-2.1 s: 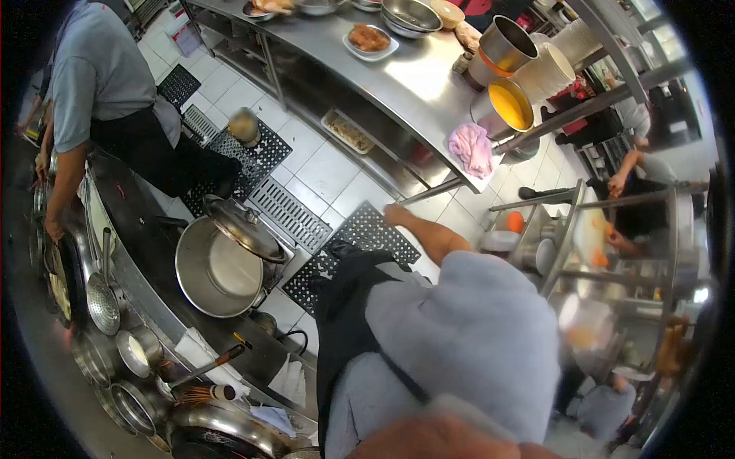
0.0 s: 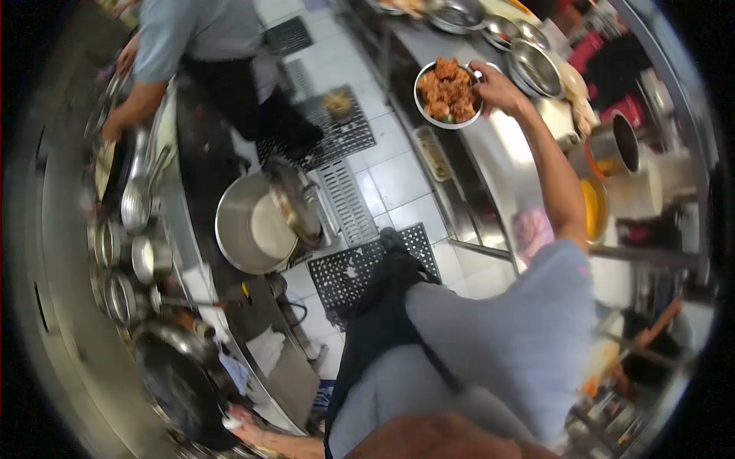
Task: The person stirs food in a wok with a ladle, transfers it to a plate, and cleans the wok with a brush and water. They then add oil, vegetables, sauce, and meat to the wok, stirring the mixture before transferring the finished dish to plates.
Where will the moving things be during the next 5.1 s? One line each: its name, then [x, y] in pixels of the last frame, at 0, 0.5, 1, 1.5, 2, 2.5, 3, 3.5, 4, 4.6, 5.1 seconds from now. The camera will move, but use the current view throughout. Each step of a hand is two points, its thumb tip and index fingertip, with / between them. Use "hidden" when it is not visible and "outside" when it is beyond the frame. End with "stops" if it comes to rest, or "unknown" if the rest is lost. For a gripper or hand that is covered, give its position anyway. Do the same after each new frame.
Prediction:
large black wok: hidden [198, 408] [194, 413] [185, 398] [181, 387] [171, 399] [175, 404] [166, 394] [172, 399] [174, 405] [183, 403]
small steel bowl: [448, 94] [180, 363] [179, 390] [156, 348] [527, 142] hidden hidden hidden hidden hidden hidden
long-handled metal ladle: [189, 302] [189, 302] [189, 302] [189, 302] [189, 302] [189, 302] [153, 321] [100, 261] [114, 334] [168, 372] [162, 371]
small white cloth: hidden [256, 416] [251, 428] [244, 431] [232, 421] [215, 409] [219, 412] [201, 402] [199, 399] [195, 399] [194, 403]
fried meat pieces with greens: [447, 92] [179, 363] [212, 394] [196, 396] [193, 390] [169, 398] [180, 401] [171, 393] [174, 396] [179, 404] [180, 391]
right hand: [474, 90]/[465, 74] [169, 359]/[157, 359] [182, 390]/[180, 391] [167, 342]/[160, 338] [526, 146]/[521, 147] [237, 303]/[214, 296] [193, 339]/[190, 332] [105, 270]/[108, 266] [123, 345]/[117, 335] [169, 356]/[162, 362] [162, 371]/[156, 372]

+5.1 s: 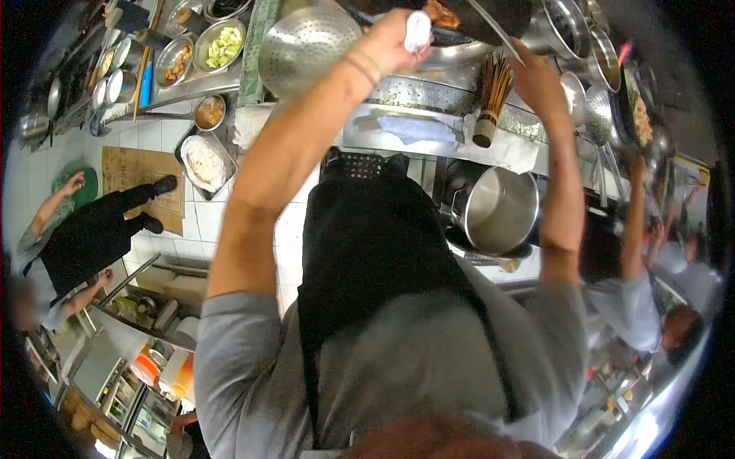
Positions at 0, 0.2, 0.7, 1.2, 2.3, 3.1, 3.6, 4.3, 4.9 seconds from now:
large black wok: [431, 9] [418, 10] [424, 3] outside outside outside outside [423, 10] [411, 9]
long-handled metal ladle: [494, 25] [534, 38] [485, 28] [495, 42] [509, 60] [501, 30] [540, 50] [491, 95] [546, 91]
small white cloth: [417, 31] [407, 79] [421, 44] [435, 38] [431, 49] [414, 38] [425, 80] [373, 122] [370, 96]
fried meat pieces with greens: [442, 14] outside outside outside outside outside outside outside outside
left hand: [419, 21]/[426, 29] [419, 47]/[417, 54] [421, 27]/[428, 35] [432, 25]/[439, 32] [430, 28]/[435, 37] [417, 21]/[423, 33] [424, 57]/[425, 61] [381, 93]/[384, 103] [377, 56]/[381, 67]
right hand: [521, 63]/[519, 41] [547, 82]/[549, 57] [518, 84]/[519, 66] [550, 115]/[549, 91] [565, 140]/[563, 104] [545, 94]/[547, 71] [568, 64]/[567, 76] [536, 129]/[515, 132] [596, 162]/[593, 178]

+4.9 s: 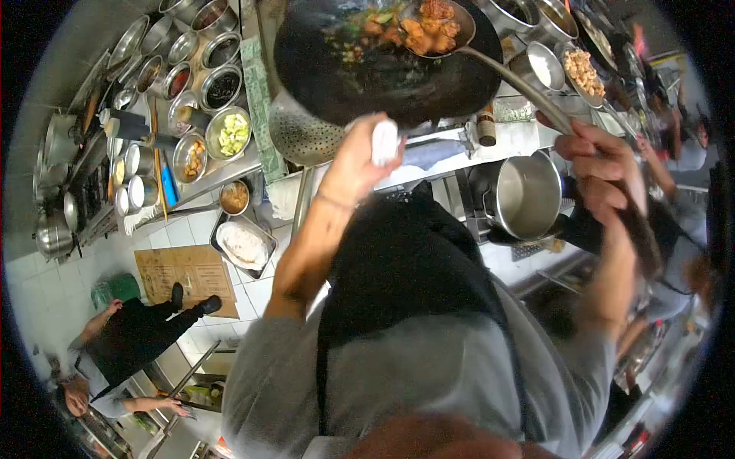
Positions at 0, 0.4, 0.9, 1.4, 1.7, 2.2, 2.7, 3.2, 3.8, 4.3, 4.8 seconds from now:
large black wok: [388, 55] [379, 69] [487, 129] [547, 248] [555, 307] [550, 347] [556, 344] [560, 329] [548, 328] stops
long-handled metal ladle: [517, 83] [504, 106] [517, 217] [548, 325] [544, 383] [556, 420] [551, 394] [543, 397] [522, 371] [517, 358] [540, 403]
small white cloth: [385, 141] [391, 175] [427, 221] [469, 310] [486, 337] [504, 341] [512, 331] [516, 322] [507, 319] [508, 315] [517, 313]
fried meat pieces with greens: [419, 29] [425, 46] [461, 134] [541, 233] [568, 317] [578, 392] [562, 378] stops
left hand: [377, 105]/[385, 114] [399, 163]/[399, 168] [440, 208]/[438, 214] [483, 299]/[480, 305] [495, 332]/[492, 334] [512, 342]/[510, 341] [520, 333]/[517, 334] [525, 320]/[523, 322] [515, 320]/[514, 321] [517, 314]/[516, 316] [521, 315]/[521, 314]
right hand: [575, 120]/[576, 134] [577, 161]/[543, 152] [554, 286]/[534, 266] [545, 375]/[540, 358] [526, 411]/[528, 401] [542, 426]/[535, 431] [541, 392]/[541, 391] [526, 413]/[526, 408] [504, 391]/[507, 384] [495, 388]/[498, 376] [520, 417]/[518, 415]

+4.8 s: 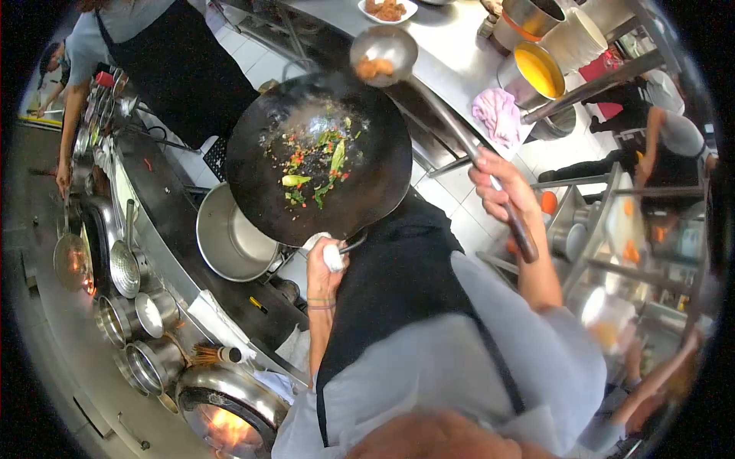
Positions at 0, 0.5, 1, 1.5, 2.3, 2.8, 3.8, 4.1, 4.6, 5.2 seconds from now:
large black wok: [318, 161] [332, 125] [348, 82] outside outside outside outside outside outside outside
long-handled metal ladle: [442, 115] [439, 28] [436, 44] outside outside outside outside outside outside outside
small white cloth: [332, 255] [356, 227] [390, 192] [379, 71] [327, 11] [335, 14] [330, 6] [343, 13] [342, 6] outside
left hand: [332, 238]/[331, 245] [354, 210]/[355, 215] [383, 174]/[390, 177] [376, 58]/[382, 60] [331, 1]/[332, 4] [335, 4]/[338, 7] outside [343, 2]/[344, 5] outside outside
right hand: [483, 157]/[480, 160] [447, 51]/[444, 43] [482, 102]/[479, 83] [457, 35]/[450, 13] [423, 1]/outside outside [447, 20]/[443, 2] [463, 32]/[457, 14] [448, 36]/[442, 17] [482, 32]/[479, 11]

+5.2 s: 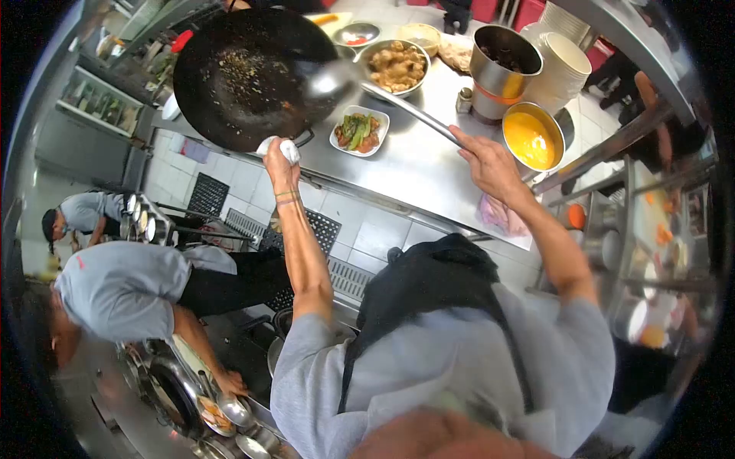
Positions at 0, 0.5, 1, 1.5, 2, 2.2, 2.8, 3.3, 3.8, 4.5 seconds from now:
large black wok: [258, 80] [338, 248] [381, 410] outside outside stops
long-handled metal ladle: [396, 101] [434, 246] [410, 392] outside outside outside outside outside outside outside
small white cloth: [288, 150] [421, 347] [474, 432] outside outside outside outside outside outside outside
left hand: [281, 140]/[281, 142] [404, 337]/[411, 338] [458, 437]/[462, 434] outside outside outside outside outside outside outside
right hand: [465, 156]/[454, 130] [497, 269]/[488, 256] [494, 351]/[488, 350] [427, 455]/[415, 454] outside outside outside outside outside outside

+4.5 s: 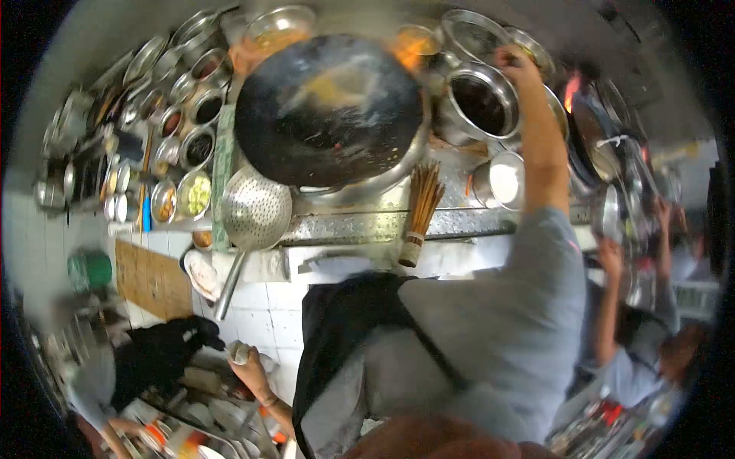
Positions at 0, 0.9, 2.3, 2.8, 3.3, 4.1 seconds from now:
long-handled metal ladle: [491, 48] [337, 142] [400, 282] stops
bamboo wok brush: [420, 212] [420, 212] [430, 219] [296, 109] [299, 121] [320, 93]
small white cloth: [239, 352] [283, 265] hidden hidden hidden hidden
left hand: [251, 348]/[235, 343] [290, 269]/[277, 249] [338, 188]/[329, 194] [325, 194]/[318, 196] [329, 198]/[321, 200] [339, 195]/[330, 199]
right hand: [504, 50]/[501, 52] [407, 138]/[381, 138] [436, 258]/[440, 240] [316, 133]/[322, 121] [315, 126]/[319, 117] [336, 120]/[335, 106]

